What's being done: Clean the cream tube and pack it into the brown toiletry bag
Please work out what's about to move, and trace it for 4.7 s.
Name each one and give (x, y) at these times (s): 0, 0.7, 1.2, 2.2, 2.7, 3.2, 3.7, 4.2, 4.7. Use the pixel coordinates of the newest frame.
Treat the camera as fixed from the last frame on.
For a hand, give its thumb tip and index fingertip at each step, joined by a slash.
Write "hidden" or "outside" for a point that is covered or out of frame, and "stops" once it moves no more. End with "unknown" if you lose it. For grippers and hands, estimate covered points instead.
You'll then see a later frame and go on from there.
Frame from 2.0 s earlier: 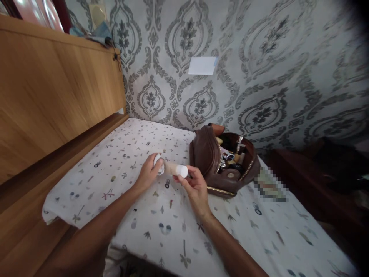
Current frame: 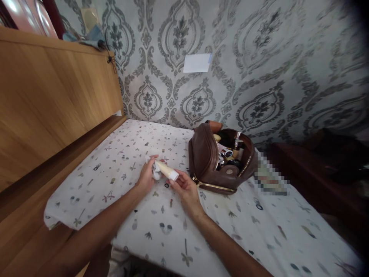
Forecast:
cream tube with white cap: (166, 171) (166, 166) (162, 180) (163, 172) (164, 177) (168, 179) (168, 179) (169, 187) (168, 181)
white wipe: (156, 170) (147, 162) (157, 163) (142, 156) (158, 164) (161, 168) (161, 175) (163, 167) (152, 169)
left hand: (158, 156)/(157, 157) (148, 152)/(151, 154) (162, 162)/(161, 164) (147, 150)/(151, 152) (160, 163)/(160, 158) (167, 164)/(169, 168) (162, 159)/(168, 168) (168, 164)/(171, 167) (151, 151)/(158, 156)
right hand: (170, 180)/(173, 171) (171, 178)/(172, 172) (164, 187)/(166, 178) (174, 176)/(173, 174) (167, 185)/(168, 175) (168, 184)/(171, 174) (164, 188)/(166, 176) (164, 193)/(165, 181) (166, 189)/(168, 177)

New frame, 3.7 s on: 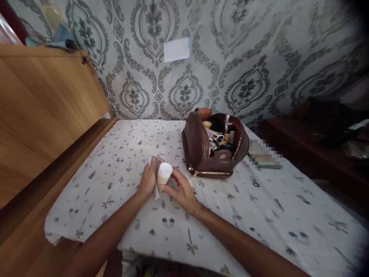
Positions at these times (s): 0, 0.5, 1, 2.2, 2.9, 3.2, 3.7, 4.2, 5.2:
cream tube with white cap: (164, 175) (165, 183) (164, 177) (168, 172) (174, 168) (175, 168) (165, 169) (160, 174) (159, 174)
white wipe: (156, 172) (156, 164) (146, 168) (164, 186) (163, 174) (163, 174) (152, 171) (146, 169) (145, 170)
left hand: (154, 156)/(162, 164) (160, 160)/(165, 162) (141, 150)/(151, 153) (164, 168)/(166, 168) (175, 180)/(171, 169) (172, 176)/(168, 174) (157, 158)/(154, 160) (148, 153)/(149, 158) (148, 158)/(146, 159)
right hand: (160, 184)/(161, 173) (161, 189)/(160, 177) (162, 185)/(164, 173) (170, 178)/(169, 168) (181, 165)/(177, 160) (185, 161)/(183, 152) (172, 173)/(179, 165) (160, 188)/(162, 182) (157, 188)/(162, 181)

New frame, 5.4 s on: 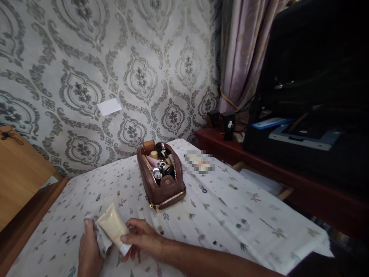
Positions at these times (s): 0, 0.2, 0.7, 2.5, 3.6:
cream tube with white cap: (115, 228) (121, 216) (124, 210) (119, 222) (130, 219)
white wipe: (101, 237) (108, 228) (111, 221) hidden (122, 218)
left hand: (96, 219)/(100, 220) (102, 213)/(113, 212) (118, 217)/(120, 216) unknown
right hand: (118, 241)/(122, 235) (123, 231)/(124, 225) (124, 225)/(123, 217) (128, 233)/(122, 214) (129, 225)/(130, 215)

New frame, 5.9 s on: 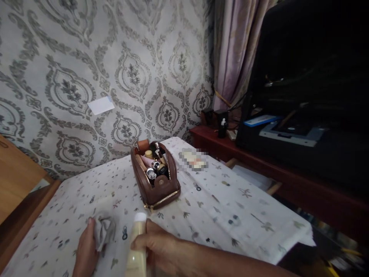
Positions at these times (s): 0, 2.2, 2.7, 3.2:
cream tube with white cap: (137, 246) (141, 158) stops
left hand: (102, 233)/(95, 225) (99, 216)/(103, 219) (104, 220)/(104, 217) (99, 217)/(103, 218)
right hand: (132, 247)/(134, 229) (144, 159)/(141, 158) (143, 153)/(142, 154) (142, 159)/(144, 157)

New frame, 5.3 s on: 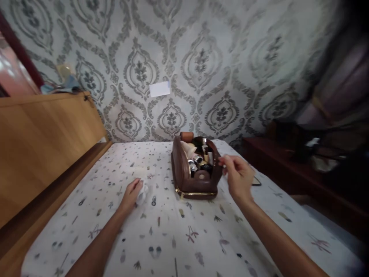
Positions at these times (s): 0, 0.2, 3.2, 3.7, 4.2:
white wipe: (142, 193) (138, 193) (97, 184) stops
left hand: (142, 181)/(142, 184) (140, 181)/(138, 188) (184, 134)/(183, 134) (184, 134)/(182, 132) (185, 131)/(183, 131)
right hand: (223, 155)/(220, 162) (229, 164)/(226, 170) unknown

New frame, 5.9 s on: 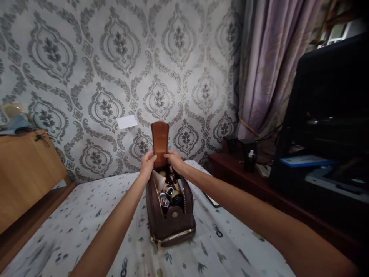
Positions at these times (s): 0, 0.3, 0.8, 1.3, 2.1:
left hand: (157, 155)/(156, 153) (158, 157)/(157, 153) (158, 160)/(159, 158) (158, 166)/(159, 163) (166, 185)/(164, 174)

